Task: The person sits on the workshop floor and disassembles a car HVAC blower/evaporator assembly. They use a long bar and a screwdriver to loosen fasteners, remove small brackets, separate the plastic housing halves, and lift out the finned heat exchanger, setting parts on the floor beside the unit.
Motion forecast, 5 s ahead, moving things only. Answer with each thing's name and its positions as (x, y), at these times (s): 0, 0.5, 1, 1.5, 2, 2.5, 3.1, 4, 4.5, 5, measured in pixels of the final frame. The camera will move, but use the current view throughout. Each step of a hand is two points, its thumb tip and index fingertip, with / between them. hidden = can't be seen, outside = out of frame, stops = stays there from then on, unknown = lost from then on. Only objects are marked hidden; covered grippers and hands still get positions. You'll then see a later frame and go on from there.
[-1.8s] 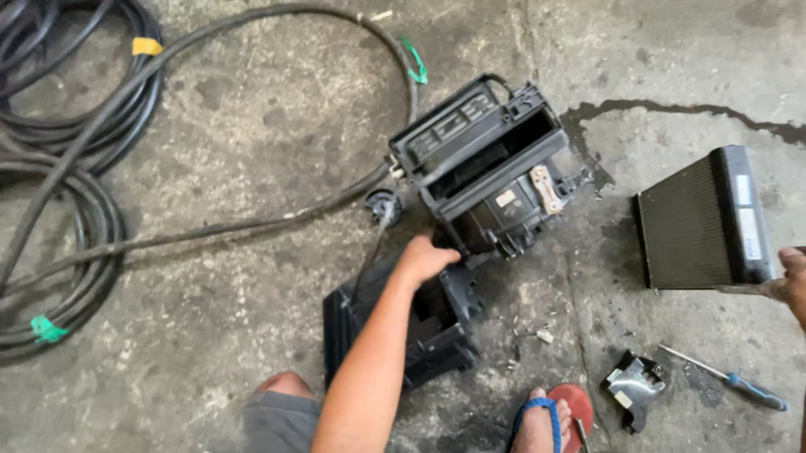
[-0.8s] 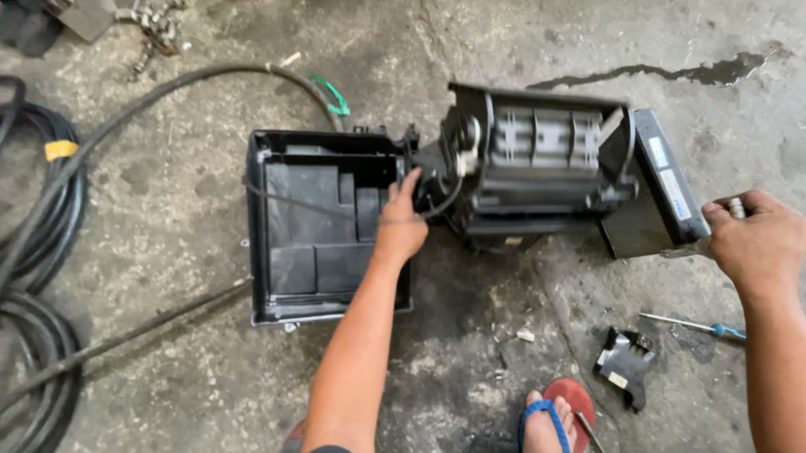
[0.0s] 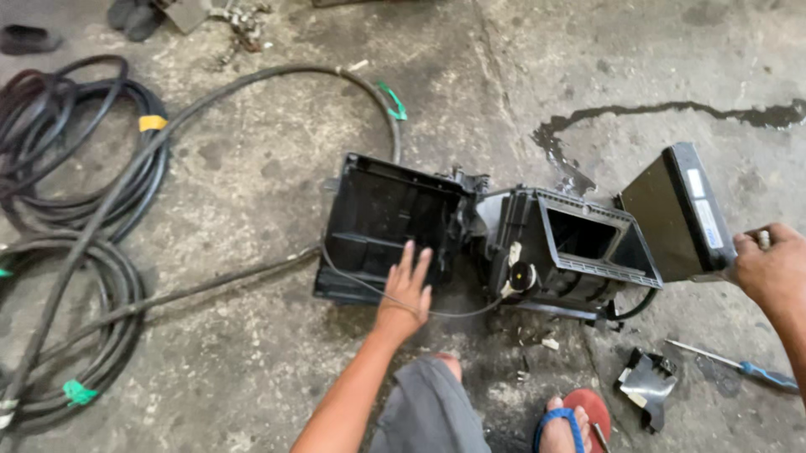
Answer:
finned evaporator core: (674, 214) (679, 215) (679, 214) (678, 213) (690, 217) (690, 216) (770, 127) (393, 233) stops
round black control dial with cable: hidden hidden (218, 250) (489, 355) (460, 357) stops
left hand: (426, 287)/(421, 246) (329, 260)/(296, 223) (281, 289)/(280, 268) (454, 355)/(481, 344) (434, 429)/(435, 418) (493, 399)/(475, 386) (469, 257)/(471, 236) (341, 279)/(350, 266) (355, 284)/(360, 309) (354, 286)/(306, 287)
right hand: (736, 240)/(742, 245) (714, 245)/(725, 250) unknown

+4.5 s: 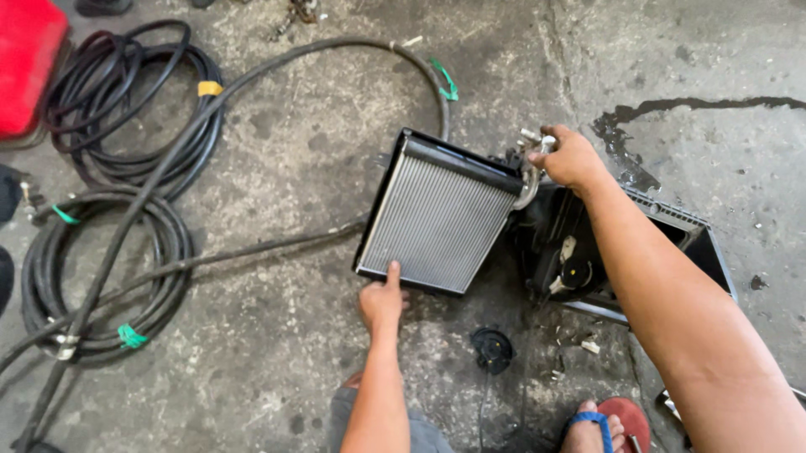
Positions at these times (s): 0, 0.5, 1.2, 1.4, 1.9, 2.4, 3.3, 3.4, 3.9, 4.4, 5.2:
finned evaporator core: (441, 216) (439, 215) (441, 214) (440, 211) (440, 213) (439, 212) (434, 218) (434, 217) (424, 216) (433, 211) (445, 209)
small wired sensor with white connector: (591, 346) (591, 346) (591, 346) (591, 346) (591, 346) (591, 346) (591, 346) (591, 346) (591, 346) (591, 350) (401, 207)
left hand: (393, 263)/(395, 288) (392, 265)/(344, 261) (423, 275)/(359, 276) (410, 273)/(347, 267) (390, 269)/(360, 270) (432, 284)/(421, 298) (447, 285)/(444, 305) (449, 285)/(429, 297) (436, 265)/(414, 275) (441, 254)/(427, 262) (384, 254)/(360, 233)
right hand: (529, 159)/(545, 131) (529, 166)/(540, 136) (535, 167)/(543, 134) (531, 166)/(541, 135) (526, 168)/(540, 137) (525, 173)/(538, 137) (518, 178)/(541, 130) (518, 164)/(545, 127) (618, 212)/(620, 211) (555, 364)/(574, 367) (421, 257)/(419, 246)

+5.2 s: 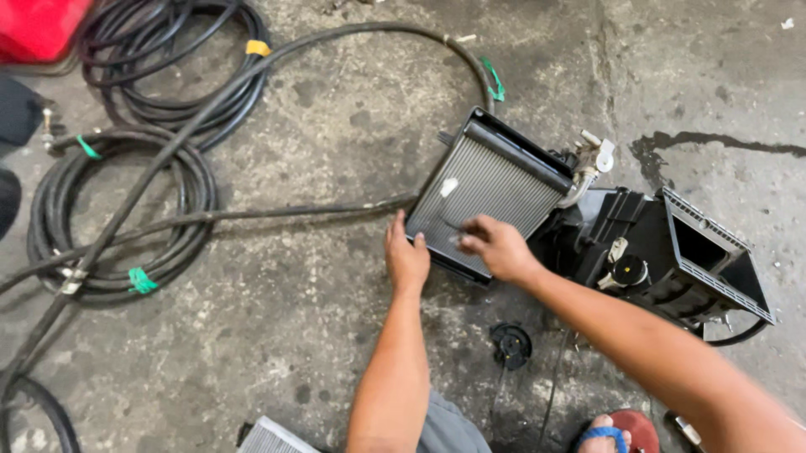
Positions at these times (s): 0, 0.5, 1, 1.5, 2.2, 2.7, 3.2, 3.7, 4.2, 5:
small wired sensor with white connector: (448, 190) (446, 239) (395, 239) (391, 240) (391, 235) (389, 236) (386, 236) (381, 234) (378, 229) (398, 229)
left hand: (420, 235)/(399, 211) (422, 244)/(399, 214) (416, 245)/(398, 216) (415, 243)/(398, 218) (419, 243)/(399, 217) (425, 238)/(401, 212) (416, 224)/(400, 209) (403, 216)/(398, 209) (397, 212)/(394, 214) (613, 268)/(617, 237)
right hand: (464, 240)/(462, 230) (432, 235)/(437, 225) (422, 238)/(426, 228) (423, 241)/(425, 232) (423, 237)/(426, 228) (429, 235)/(432, 228) (422, 232)/(434, 229) (417, 229)/(430, 227) (443, 269)/(449, 261) (705, 431)/(730, 395)

